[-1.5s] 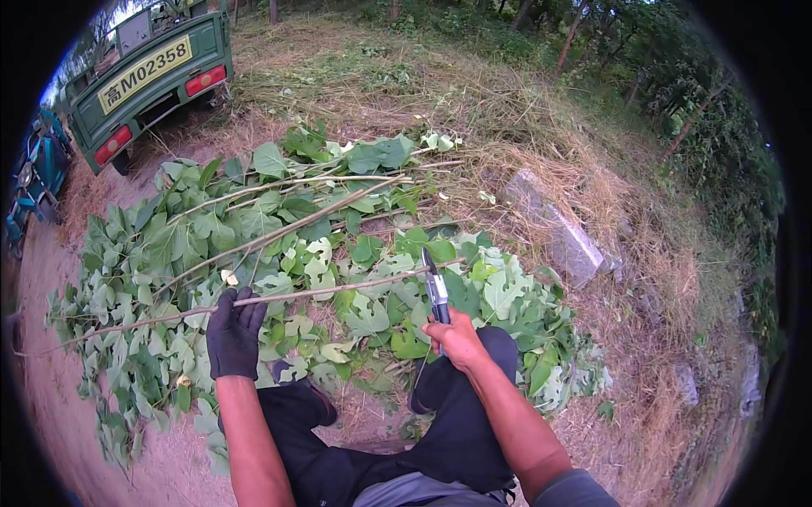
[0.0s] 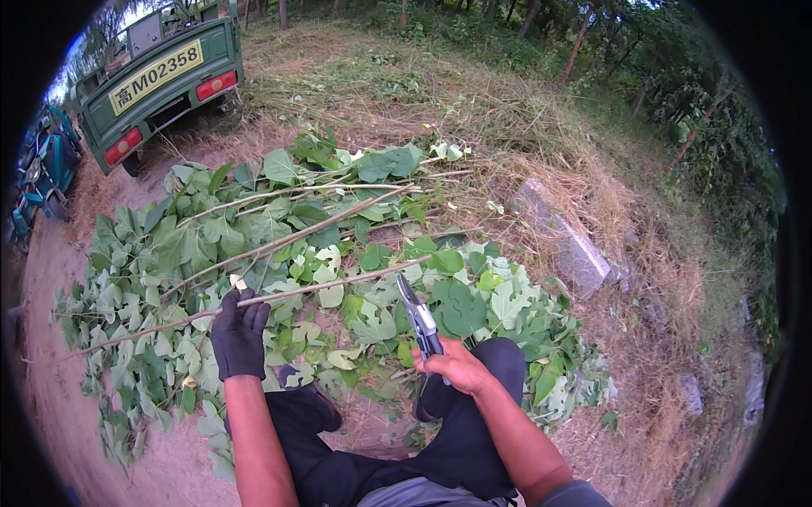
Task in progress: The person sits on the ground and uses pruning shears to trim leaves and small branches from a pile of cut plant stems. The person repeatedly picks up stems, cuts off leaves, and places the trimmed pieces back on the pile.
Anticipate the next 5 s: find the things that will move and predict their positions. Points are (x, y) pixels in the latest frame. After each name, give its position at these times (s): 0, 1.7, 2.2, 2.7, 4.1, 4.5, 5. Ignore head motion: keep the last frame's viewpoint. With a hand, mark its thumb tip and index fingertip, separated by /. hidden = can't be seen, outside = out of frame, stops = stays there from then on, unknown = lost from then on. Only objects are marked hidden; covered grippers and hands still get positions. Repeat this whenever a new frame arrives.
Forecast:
pruning shears: (422, 323) (439, 321) (439, 320) (408, 332) (404, 321) (412, 324) (426, 323)
long bare plant stem: (254, 300) (222, 307) (252, 307) (232, 308) (242, 310) (216, 307) (237, 309)
left hand: (229, 296)/(237, 292) (209, 297)/(225, 281) (212, 295)/(229, 288) (207, 298)/(222, 289) (243, 293)/(257, 290) (254, 292)/(267, 285) (226, 295)/(244, 288)
right hand: (420, 366)/(416, 352) (432, 353)/(430, 343) (430, 353)/(434, 347) (408, 373)/(403, 360) (397, 357)/(395, 352) (407, 355)/(401, 347) (418, 353)/(418, 348)

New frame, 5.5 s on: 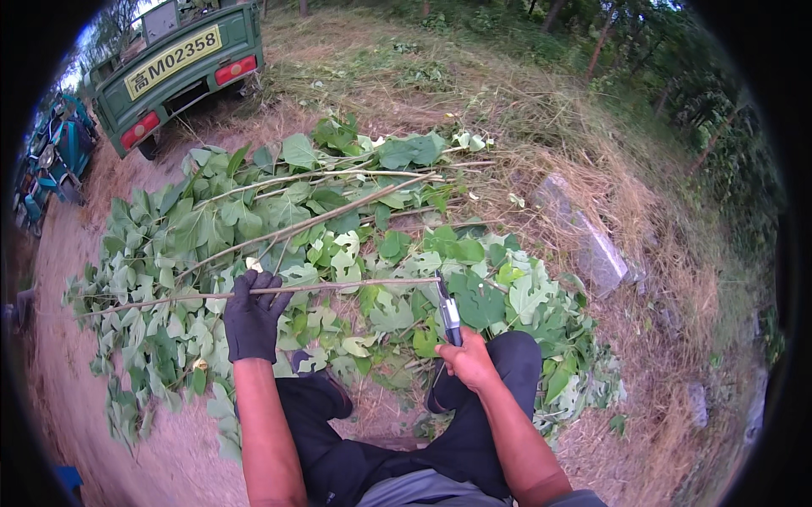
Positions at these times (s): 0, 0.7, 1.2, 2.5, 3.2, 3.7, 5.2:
pruning shears: (450, 317) (409, 319) (411, 310) (429, 318) (383, 328) (392, 318) (405, 322)
long bare plant stem: (260, 292) (260, 292) (255, 292) (250, 293) (253, 293) (241, 288) (261, 291)
left hand: (241, 277)/(257, 271) (239, 279)/(254, 272) (249, 278)/(265, 272) (262, 274)/(281, 273) (272, 276)/(291, 275) (293, 276)/(308, 273) (246, 278)/(265, 273)
right hand: (437, 346)/(443, 342) (404, 363)/(400, 348) (402, 347)/(396, 338) (417, 356)/(421, 351) (377, 369)/(370, 359) (387, 356)/(384, 348) (403, 368)/(398, 349)

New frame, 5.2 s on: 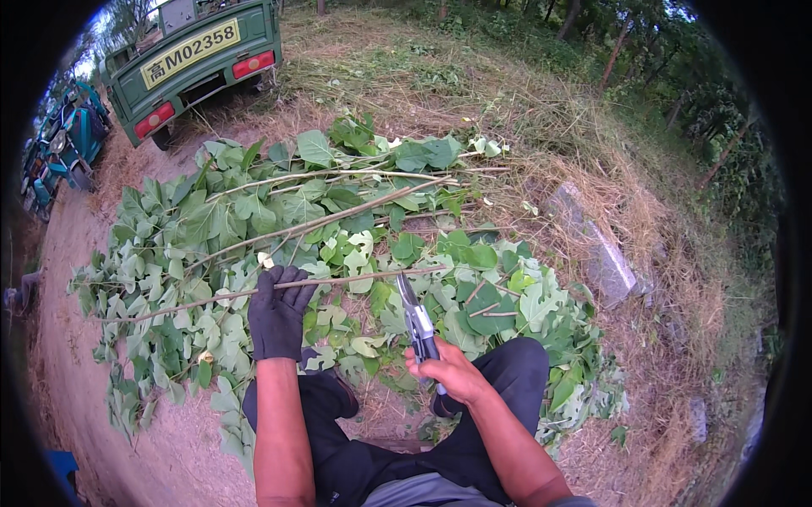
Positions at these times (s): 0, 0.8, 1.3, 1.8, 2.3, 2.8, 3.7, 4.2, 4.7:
pruning shears: (420, 324) (431, 315) (453, 315) (450, 317) (410, 324) (412, 313) (450, 307) (415, 325) (406, 315)
long bare plant stem: (277, 286) (256, 286) (270, 284) (268, 283) (280, 282) (291, 285) (289, 284) (288, 282) (296, 283)
left hand: (263, 273)/(281, 268) (284, 271)/(299, 266) (272, 274)/(286, 268) (261, 273)/(272, 269) (268, 273)/(278, 271) (290, 276)/(302, 272) (274, 276)/(285, 271) (272, 275)/(281, 272) (284, 275)/(294, 273)
right hand: (417, 370)/(412, 350) (420, 350)/(424, 342) (442, 348)/(446, 342) (444, 356)/(446, 345) (407, 369)/(400, 349) (404, 345)/(402, 341) (439, 344)/(447, 338) (416, 367)/(413, 352) (400, 356)/(401, 345)

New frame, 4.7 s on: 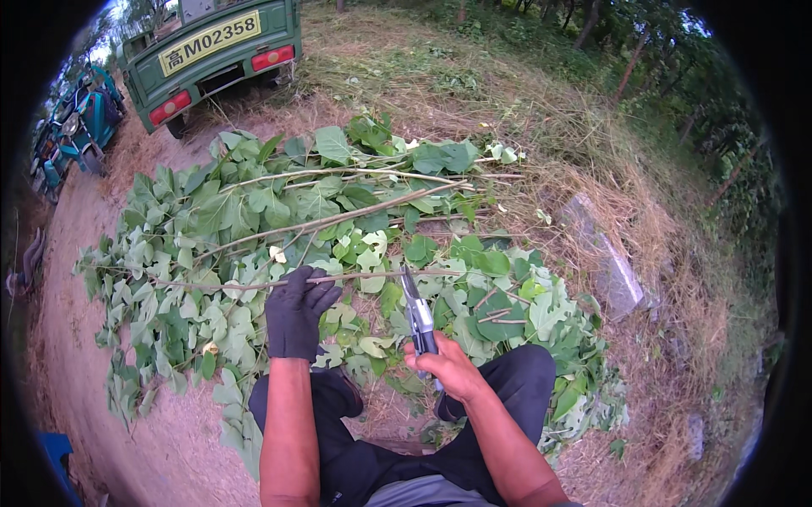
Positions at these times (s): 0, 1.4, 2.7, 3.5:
pruning shears: (420, 318) (449, 319) (445, 313) (395, 331)
long bare plant stem: (311, 280) (318, 274) (348, 283) (336, 281)
left hand: (300, 272)/(310, 271) (285, 271)/(297, 267) (316, 274)/(326, 271) (318, 274)/(325, 270)
right hand: (413, 359)/(413, 348) (440, 357)/(440, 348) (434, 348)/(442, 343) (392, 377)/(390, 358)

